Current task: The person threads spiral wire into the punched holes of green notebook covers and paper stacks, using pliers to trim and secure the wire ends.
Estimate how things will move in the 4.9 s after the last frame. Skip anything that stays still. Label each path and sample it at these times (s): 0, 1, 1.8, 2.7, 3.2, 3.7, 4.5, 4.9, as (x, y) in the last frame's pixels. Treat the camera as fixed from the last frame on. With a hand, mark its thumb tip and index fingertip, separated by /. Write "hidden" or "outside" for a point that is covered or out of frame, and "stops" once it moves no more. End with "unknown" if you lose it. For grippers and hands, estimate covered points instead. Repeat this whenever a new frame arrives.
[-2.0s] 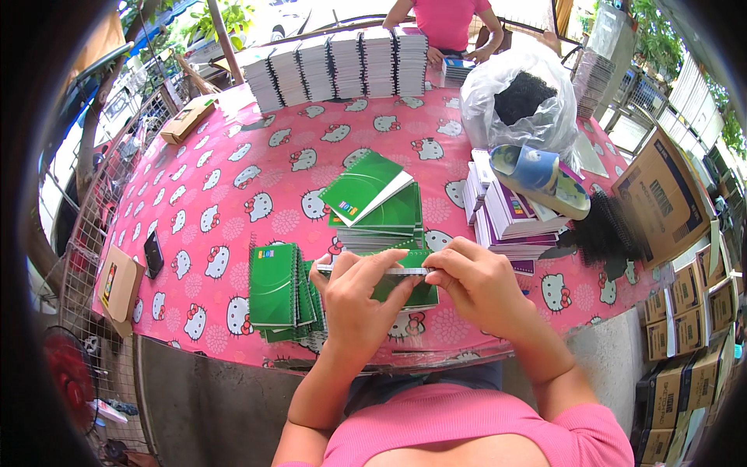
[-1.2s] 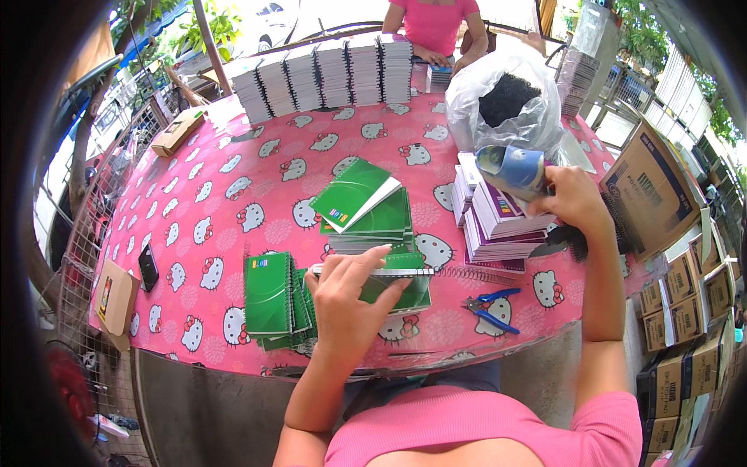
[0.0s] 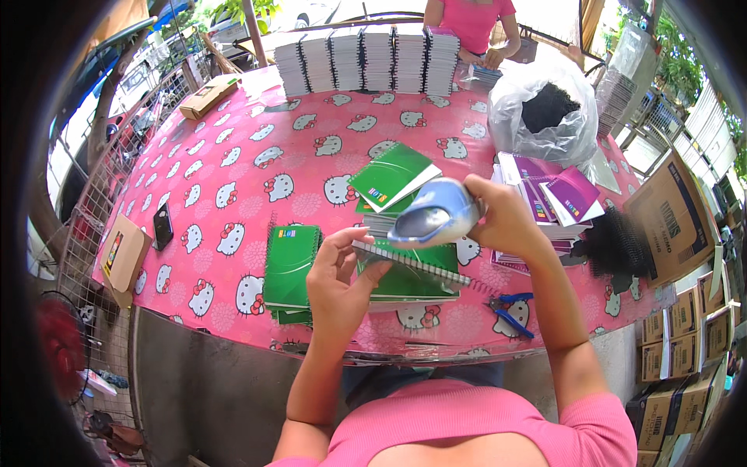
blue slipper: (435, 215) (559, 178) stops
blue-handled pliers: (508, 311) (494, 318) (495, 302) (502, 315) stops
green notebook: (409, 273) (405, 266) (289, 268) stops
green notebook: (418, 284) (418, 284) (418, 284) (399, 265) (404, 259) stops
black spiral coil: (430, 270) (432, 269) (268, 255) stops
black spiral coil: hidden hidden hidden hidden (589, 236) (587, 242) (469, 260) (461, 258)
left hand: (386, 264)/(365, 231) (426, 305)/(418, 297) (249, 283)/(249, 292) (433, 272)/(428, 259) (439, 263)/(430, 243) stops
right hand: (459, 232)/(460, 205) (486, 333)/(495, 303) (477, 301)/(491, 274) (580, 227)/(590, 224) (587, 229)/(590, 229) (574, 239)/(575, 220) (458, 270)/(469, 248) (452, 261)/(461, 251)

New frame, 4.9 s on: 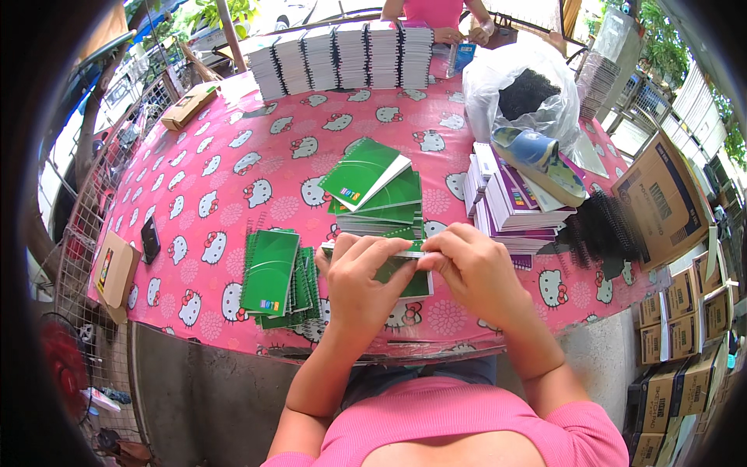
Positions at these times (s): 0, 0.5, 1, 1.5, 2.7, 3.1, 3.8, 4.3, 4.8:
green notebook: (377, 258) (381, 257) (378, 258) (380, 268) (369, 261) (366, 257) (372, 311) (342, 352) (312, 372)
black spiral coil: (434, 253) (428, 252) (397, 248) (385, 260) (358, 251) (368, 248) (346, 260) (351, 307) (294, 283)
left hand: (412, 264)/(405, 245) (414, 261)/(403, 230) (394, 258)/(375, 222) (385, 268)/(360, 246) (363, 265)/(347, 241) (359, 263)/(342, 242) (328, 275)/(350, 255) (346, 313)/(344, 303) (301, 304)/(309, 281)
right hand: (425, 257)/(435, 246) (433, 274)/(439, 248) (418, 283)/(422, 245) (406, 293)/(407, 249) (367, 276)/(372, 246) (359, 255)/(364, 243) (346, 271)/(335, 256) (353, 305)/(358, 302) (326, 350)/(304, 336)

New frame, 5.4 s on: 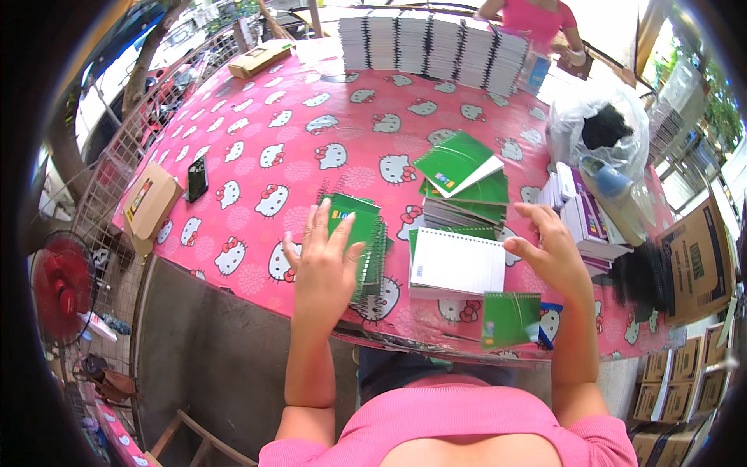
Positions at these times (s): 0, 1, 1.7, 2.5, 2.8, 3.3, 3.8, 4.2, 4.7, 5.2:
green notebook: (350, 237) (336, 247) stops
green notebook cover: (511, 319) hidden (542, 394) (515, 312) (456, 258) (450, 257) (459, 276) (499, 275) (476, 259) (479, 258)
punched white paper stack: (458, 260) (458, 260) (458, 260) (458, 260) (458, 260) (450, 261) (459, 278) (504, 263) (478, 246) (481, 248)
left hand: (365, 250)/(360, 220) (521, 351)/(521, 342) (544, 402)/(541, 387) (485, 311)/(499, 291) (419, 260)/(408, 226) (419, 248)/(411, 240) (434, 272)/(416, 250) (438, 275)/(394, 220) (464, 260)/(454, 213) (506, 259)/(503, 245)
right hand: (498, 251)/(513, 211) (534, 321)/(544, 302) (538, 315)/(548, 301) (530, 304)/(543, 286) (477, 251)/(501, 237) (484, 247)/(472, 244) (499, 268)/(492, 258) (518, 281)/(532, 269) (486, 268)/(501, 256) (648, 257)/(653, 256)

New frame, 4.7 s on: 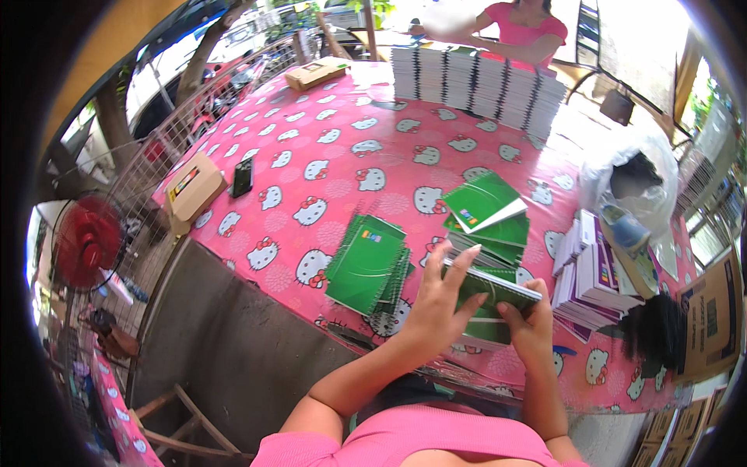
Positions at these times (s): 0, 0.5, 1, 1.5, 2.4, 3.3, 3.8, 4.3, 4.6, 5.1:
blue slipper: (628, 245) (628, 245) (628, 245) (628, 245) (628, 245) (628, 245) (637, 233) (564, 305) (582, 282) (514, 276)
green notebook cover: (490, 293) (491, 293) (484, 292) (481, 299) (477, 301) (469, 303) (474, 299) (478, 300) (481, 302) (474, 304)
punched white paper stack: (493, 281) (493, 283) (488, 283) (485, 290) (480, 293) (472, 294) (477, 290) (480, 290) (483, 293) (476, 295)
black spiral coil: hidden hidden (644, 321) (554, 314) (543, 318) (533, 340) (541, 325) (525, 321) (517, 317) (503, 314)
left hand: (478, 293)/(474, 248) (517, 296)/(516, 283) (511, 299)/(509, 287) (512, 310)/(506, 294) (504, 312)/(506, 297) (494, 313)/(494, 296) (492, 307)/(495, 284) (502, 315)/(496, 294) (495, 312)/(500, 276) (454, 286)/(452, 259)
right hand: (499, 304)/(515, 294) (663, 312)/(668, 311) (644, 321)/(649, 313) (547, 321)/(556, 305) (523, 314)/(534, 301) (514, 311)/(518, 295) (640, 267)/(652, 251) (556, 307)/(560, 294) (545, 293)/(553, 270) (522, 290)/(526, 257)

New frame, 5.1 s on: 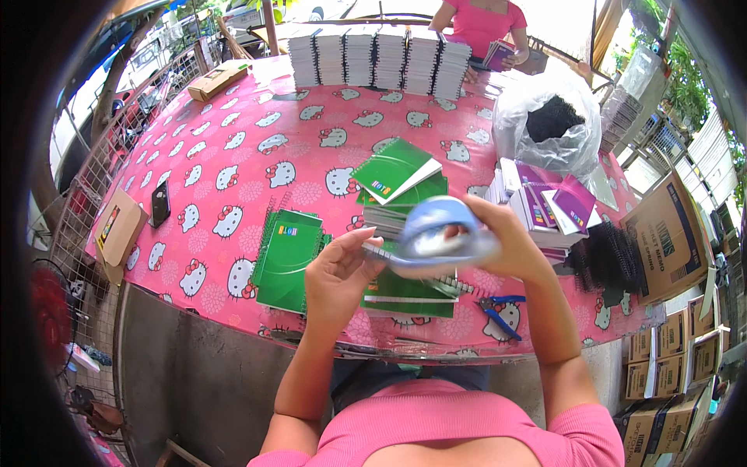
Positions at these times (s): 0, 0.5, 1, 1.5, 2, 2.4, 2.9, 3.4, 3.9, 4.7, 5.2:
blue slipper: (444, 238) (573, 159) (568, 191) stops
blue-handled pliers: (498, 313) (498, 313) (500, 317) (476, 330) (507, 304) (510, 310) stops
green notebook cover: (409, 276) (414, 267) (408, 269) (411, 267) (350, 247) (288, 251) stops
punched white paper stack: (409, 266) (415, 254) (413, 273) (414, 270) (350, 249) (290, 255) hidden hidden hidden hidden hidden
green notebook: hidden (451, 275) (451, 275) (451, 275) (451, 275) (415, 268) (426, 270) (451, 275) stops
black spiral coil: (441, 279) (427, 253) (436, 275) (442, 269) (330, 224) (266, 234) stops
black spiral coil: hidden hidden hidden hidden hidden hidden hidden (591, 251) (577, 250) (497, 291) (475, 291)
left hand: (382, 262)/(374, 235) (383, 264)/(370, 244) (429, 312)/(425, 302) (429, 312)/(434, 301) (297, 258)/(285, 269) (249, 260)/(240, 262) (395, 295)/(373, 240) (440, 287)/(443, 272) (446, 282)/(447, 266) (449, 292)/(448, 275) (432, 288)/(431, 269)
right hand: (455, 251)/(451, 216) (583, 196)/(593, 184) (493, 333)/(509, 305) (469, 350)/(478, 314) (495, 320)/(504, 293) (445, 274)/(452, 258) (435, 283)/(446, 263) (591, 246)/(599, 243) (576, 251)/(583, 247) (483, 293)/(486, 274) (465, 300)/(467, 274)

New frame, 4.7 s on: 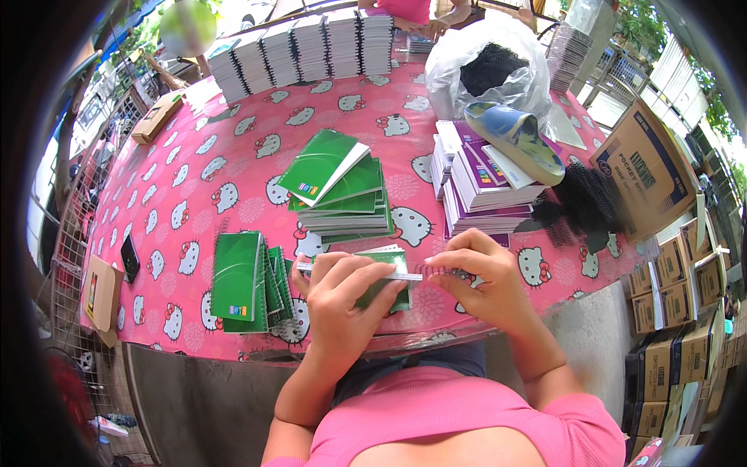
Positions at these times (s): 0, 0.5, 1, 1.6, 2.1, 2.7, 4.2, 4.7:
blue slipper: (515, 141) (515, 141) (515, 141) (515, 141) (505, 127) (578, 177) (456, 170) (500, 139)
green notebook: (362, 280) (375, 271) (391, 293) (382, 286) (379, 283) (375, 285) (353, 280) (326, 276)
black spiral coil: (449, 272) (425, 276) (437, 274) (450, 272) (445, 276) (462, 281) (385, 263) (370, 263)
left hand: (396, 284)/(388, 267) (378, 283)/(370, 264) (380, 272)/(370, 263) (374, 265)/(365, 252) (383, 284)/(369, 266) (388, 282)/(370, 266) (331, 281)/(319, 260) (369, 310)/(369, 300)
right hand: (435, 276)/(432, 256) (416, 288)/(411, 260) (379, 289)/(393, 262) (384, 273)/(393, 262) (504, 160)/(524, 144) (528, 198)/(525, 166) (444, 195)/(448, 159) (504, 241)/(519, 209)

